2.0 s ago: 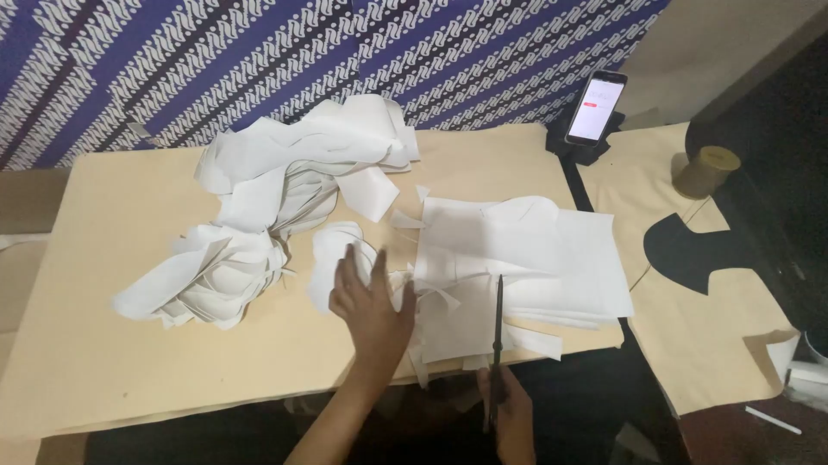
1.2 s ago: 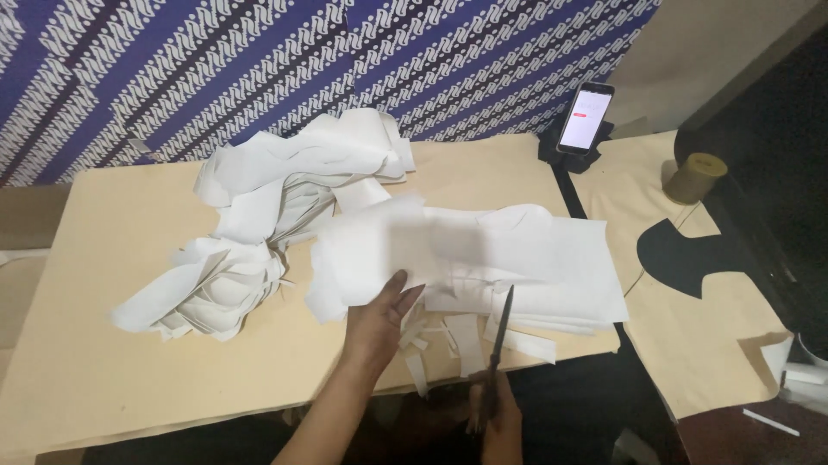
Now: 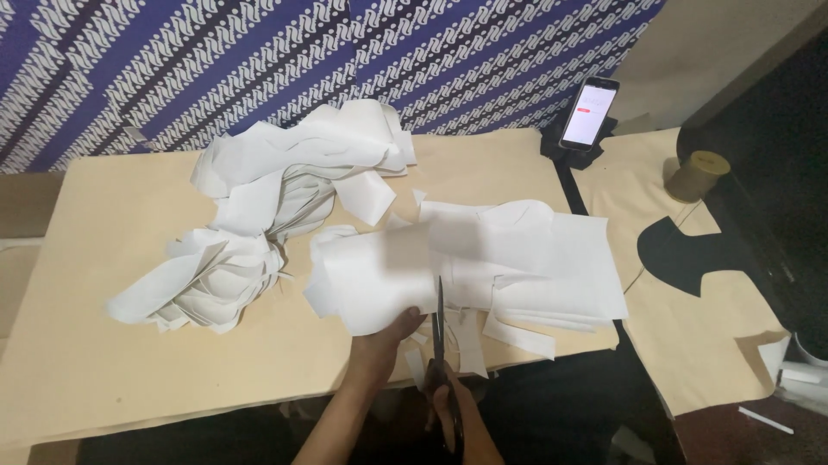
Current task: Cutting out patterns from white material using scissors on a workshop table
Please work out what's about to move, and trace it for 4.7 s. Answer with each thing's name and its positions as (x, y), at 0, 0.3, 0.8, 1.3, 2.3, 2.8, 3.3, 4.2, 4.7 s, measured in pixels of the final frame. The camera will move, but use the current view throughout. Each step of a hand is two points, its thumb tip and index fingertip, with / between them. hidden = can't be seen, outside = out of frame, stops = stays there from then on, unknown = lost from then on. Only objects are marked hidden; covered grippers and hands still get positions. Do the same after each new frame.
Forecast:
black scissors: (440, 362) (439, 361) (440, 360) (439, 362) (447, 351) (449, 349) (448, 350) (449, 346) (455, 337)
white material sheet: (382, 276) (382, 277) (384, 277) (384, 279) (393, 292) (396, 295) (395, 296) (400, 307) (403, 311)
left hand: (418, 309)/(413, 301) (419, 311)/(414, 305) (421, 311)/(414, 295) (422, 311)/(419, 303) (423, 321)/(416, 308) (424, 322)/(417, 307) (424, 325)/(414, 308) (421, 338)/(410, 321) (423, 342)/(406, 315)
right hand: (434, 405)/(449, 407) (430, 385)/(439, 389) (435, 400)/(442, 422) (462, 403)/(461, 445) (437, 377)/(438, 384) (441, 366)/(432, 373) (431, 404)/(441, 411) (449, 358)/(435, 356) (452, 345)/(441, 334)

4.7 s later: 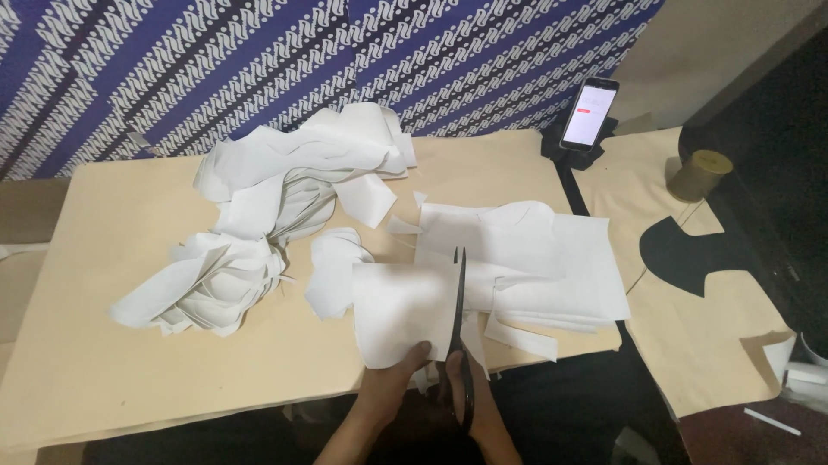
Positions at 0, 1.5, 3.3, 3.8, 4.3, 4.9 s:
black scissors: (458, 338) (445, 350) (453, 359) (444, 362) (446, 351) (442, 362)
white material sheet: (406, 313) (391, 272) (417, 278) (426, 267) stops
left hand: (426, 343)/(409, 316) (420, 304)/(413, 282) (417, 313)/(415, 272) (432, 295)/(428, 274) (434, 302)/(422, 270) (425, 304)/(416, 250)
right hand: (456, 347)/(444, 335) (440, 361)/(428, 382) (456, 436)/(478, 447) (479, 431)/(450, 457) (437, 371)/(438, 370) (428, 403)/(447, 420)

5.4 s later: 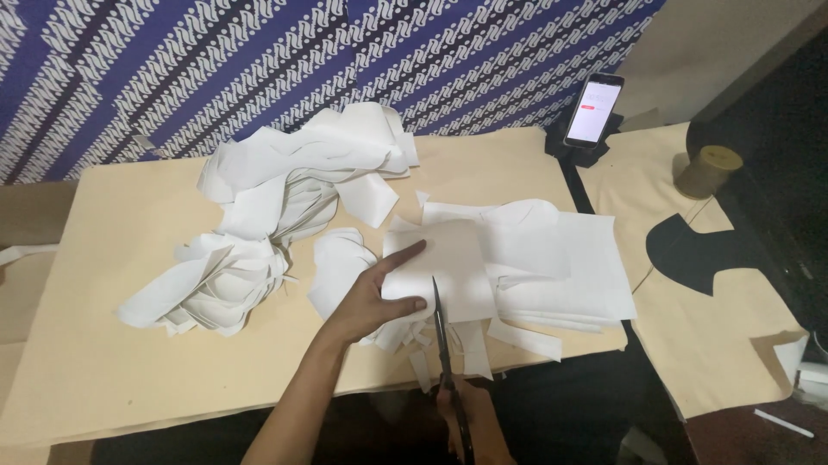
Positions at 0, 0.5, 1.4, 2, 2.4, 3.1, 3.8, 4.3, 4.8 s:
black scissors: (445, 360) (442, 358) (453, 347) (452, 347) (450, 360) (441, 358) (442, 360) (479, 360) (490, 357)
white material sheet: (437, 273) (433, 291) (444, 305) (429, 302) (390, 298) (393, 308) (394, 306) (320, 242) (336, 269)
left hand: (423, 300)/(420, 244) (427, 311)/(421, 247) (441, 328)/(441, 261) (443, 319)/(443, 262) (405, 286)/(412, 286) (421, 301)/(400, 312) (421, 299)/(412, 309) (305, 246)/(293, 248) (391, 275)/(350, 255)
right hand: (438, 387)/(439, 409) (435, 384)/(434, 389) (459, 369)/(463, 375) (454, 367)/(451, 382) (451, 362)/(446, 389) (443, 375)/(440, 389) (433, 396)/(456, 408) (480, 374)/(477, 400) (480, 394)/(481, 400)

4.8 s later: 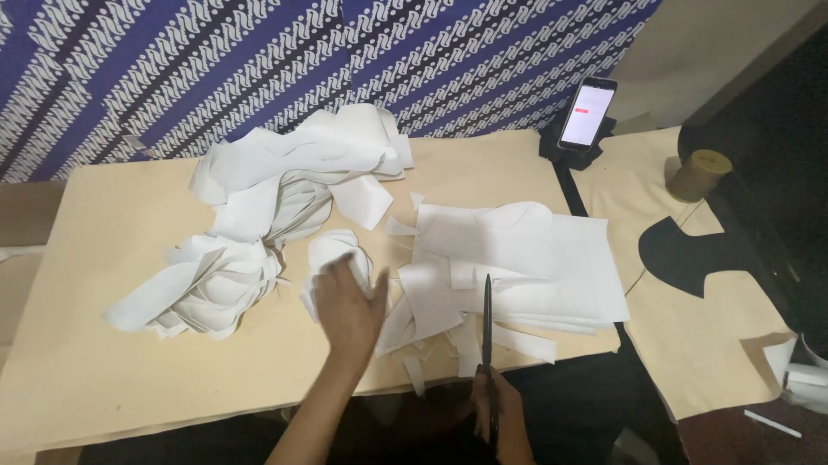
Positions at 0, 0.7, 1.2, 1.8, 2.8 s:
black scissors: (486, 358) (473, 363) (461, 369) (440, 369) (443, 359)
white material offcut piece: (424, 304) (437, 283) (402, 261) (409, 259) (417, 262)
left hand: (389, 276)/(348, 255) (414, 283)/(415, 268) (399, 265)/(371, 238) (417, 291)/(408, 265) (431, 302)/(425, 267)
right hand: (476, 395)/(477, 401) (473, 378)/(468, 413) (455, 396)/(445, 403) (436, 391)/(425, 391) (435, 378)/(430, 385)

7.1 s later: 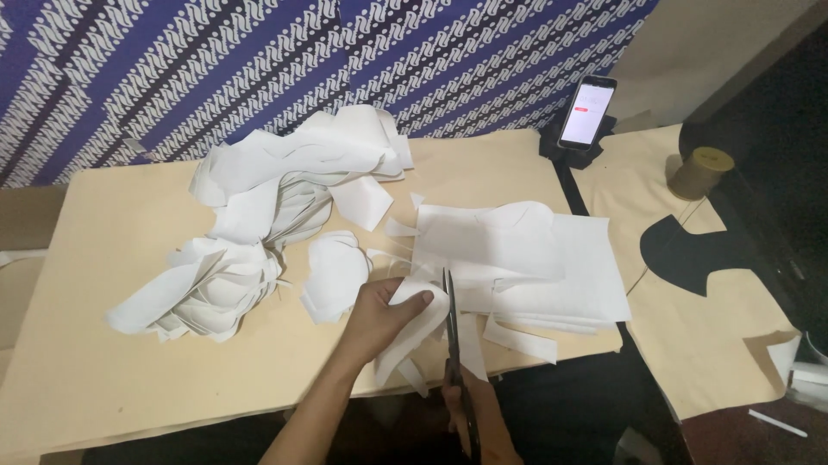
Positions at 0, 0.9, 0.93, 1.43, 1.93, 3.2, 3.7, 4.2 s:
white material offcut piece: (413, 323) (392, 313) (392, 313) (411, 292) (423, 287) (393, 296) (397, 293) (406, 294)
left hand: (430, 292)/(434, 297) (429, 296)/(419, 295) (430, 290)/(420, 282) (428, 311)/(427, 293) (438, 310)/(431, 284) (432, 306)/(420, 279) (429, 307)/(422, 278) (436, 310)/(429, 281)
right hand: (496, 391)/(493, 372) (434, 404)/(449, 413) (438, 403)/(450, 412) (466, 368)/(434, 412) (465, 363)/(433, 404) (438, 377)/(434, 384) (445, 383)/(443, 395) (448, 374)/(440, 378)

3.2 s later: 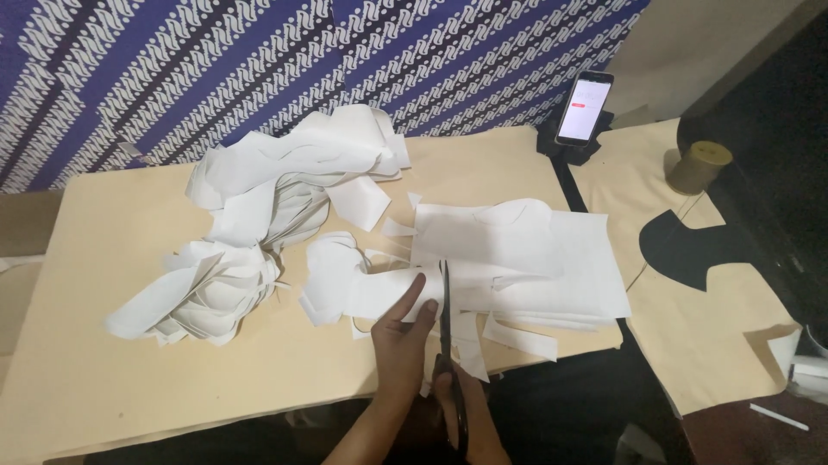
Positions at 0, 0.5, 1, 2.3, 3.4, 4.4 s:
white material offcut piece: (395, 293) (398, 290) (407, 291) (403, 282) (409, 271) (419, 286)
left hand: (433, 303)/(421, 276) (430, 304)/(424, 275) (438, 306)/(430, 278) (436, 295)/(425, 270) (432, 295)/(426, 258) (433, 303)/(427, 248)
right hand: (441, 374)/(437, 381) (448, 380)/(447, 393) (451, 371)/(443, 376) (442, 371)/(448, 369) (433, 409)/(444, 417) (435, 380)/(434, 382)

